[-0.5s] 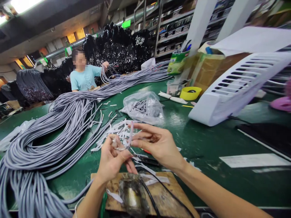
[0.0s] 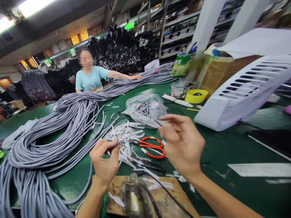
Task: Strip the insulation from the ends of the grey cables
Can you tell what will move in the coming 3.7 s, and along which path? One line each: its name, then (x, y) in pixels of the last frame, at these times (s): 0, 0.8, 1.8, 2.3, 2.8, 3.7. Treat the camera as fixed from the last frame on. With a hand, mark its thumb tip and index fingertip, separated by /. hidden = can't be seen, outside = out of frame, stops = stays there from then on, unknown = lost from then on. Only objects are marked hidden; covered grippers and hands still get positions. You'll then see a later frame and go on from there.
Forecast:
grey cable: (111, 146) (123, 143) (123, 148) (128, 144) (109, 143) (123, 139)
thin dark metal blade: (158, 123) hidden hidden hidden hidden (147, 131)
left hand: (119, 144)/(121, 143) (120, 145)/(125, 143) (125, 148)/(126, 144) (126, 147)/(136, 144) (114, 139)/(121, 143) (129, 140)/(126, 136)
right hand: (157, 125)/(155, 123) (137, 140)/(135, 144) (135, 138)/(134, 143) (141, 130)/(144, 138) unknown

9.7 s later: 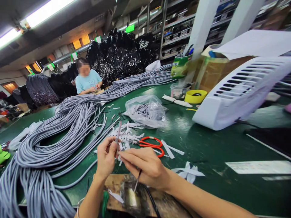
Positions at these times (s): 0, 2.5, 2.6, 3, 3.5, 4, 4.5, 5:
grey cable: (116, 142) (121, 143) (125, 144) (122, 150) (123, 146) (119, 146) (124, 148) (126, 148)
thin dark metal blade: (137, 180) (137, 145) (143, 149) (143, 148) (144, 146) hidden hidden hidden
right hand: (125, 159)/(119, 158) (123, 145)/(132, 149) (125, 145)/(141, 154) (124, 141)/(135, 156) (127, 142)/(124, 143) (132, 140)/(134, 145) (129, 149)/(130, 154) (130, 143)/(132, 148)

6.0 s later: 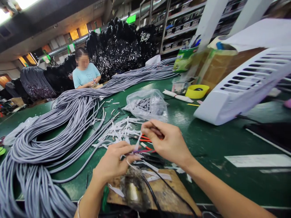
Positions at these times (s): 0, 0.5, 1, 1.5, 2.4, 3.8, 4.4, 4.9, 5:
grey cable: (127, 155) (119, 140) (122, 139) (114, 134) (113, 139) (122, 141) (125, 134) (114, 133) (117, 139)
black metal cutters: (150, 158) (150, 158) (150, 158) (150, 158) (131, 137) (136, 137) (140, 134) (131, 153) (129, 157)
thin dark metal blade: (157, 134) (147, 146) (141, 148) (166, 151) hidden hidden hidden hidden hidden
left hand: (137, 154)/(141, 151) (122, 140)/(119, 139) (121, 141)/(128, 137) (119, 137)/(121, 131) (116, 137)/(118, 140) (125, 142)/(127, 143) (132, 142)/(124, 133) (119, 134)/(119, 131) (121, 135)/(121, 128)
right hand: (141, 129)/(141, 135) (130, 140)/(126, 131) (128, 143)/(128, 150) (150, 147)/(152, 148) (132, 138)/(133, 132) (121, 135)/(126, 141) (126, 134)/(123, 133) (129, 144)/(119, 143) (129, 145)/(118, 145)

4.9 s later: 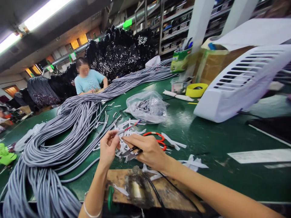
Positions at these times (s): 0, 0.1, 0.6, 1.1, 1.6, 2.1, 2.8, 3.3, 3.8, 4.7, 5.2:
grey cable: (116, 134) (119, 140) (110, 137) (120, 140) (121, 144) (124, 143) (125, 142) (122, 141) (129, 143) (124, 141) (122, 143)
black metal cutters: (133, 153) (131, 156) (150, 121) (155, 134) (152, 133) (148, 138) (148, 134) (142, 137) (146, 129) (142, 139) (140, 139)
left hand: (121, 135)/(120, 133) (122, 136)/(122, 129) (114, 136)/(117, 142) (119, 130)/(120, 141) (100, 132)/(104, 131) (126, 139)/(129, 139) (131, 139)/(131, 144) (124, 135)/(125, 140) (134, 143)/(127, 132) (130, 138)/(126, 134) (124, 135)/(127, 134)
right hand: (130, 144)/(121, 144) (131, 145)/(120, 146) (138, 124)/(133, 125) (134, 130)/(134, 136) (132, 130)/(131, 135) (133, 134)/(128, 137) (132, 130)/(130, 134) (128, 134)/(128, 139) (132, 127)/(138, 136) (128, 134)/(136, 143) (126, 135)/(133, 143)

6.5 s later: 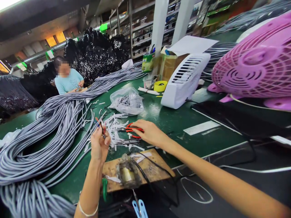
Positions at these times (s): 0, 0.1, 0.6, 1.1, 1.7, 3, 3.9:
grey cable: (104, 135) (104, 133) (110, 134) (113, 133) (114, 135) (101, 131) hidden
red-handled scissors: (132, 130) (131, 130) (125, 122) (128, 123) (133, 124) (134, 124) (128, 134)
left hand: (103, 129)/(105, 129) (107, 135)/(105, 127) (112, 131)/(115, 132) (115, 133)/(117, 133) (116, 135)/(119, 135) (105, 131)/(107, 133) outside
right hand: (134, 130)/(129, 128) (136, 131)/(130, 130) (121, 125)/(121, 123) unknown

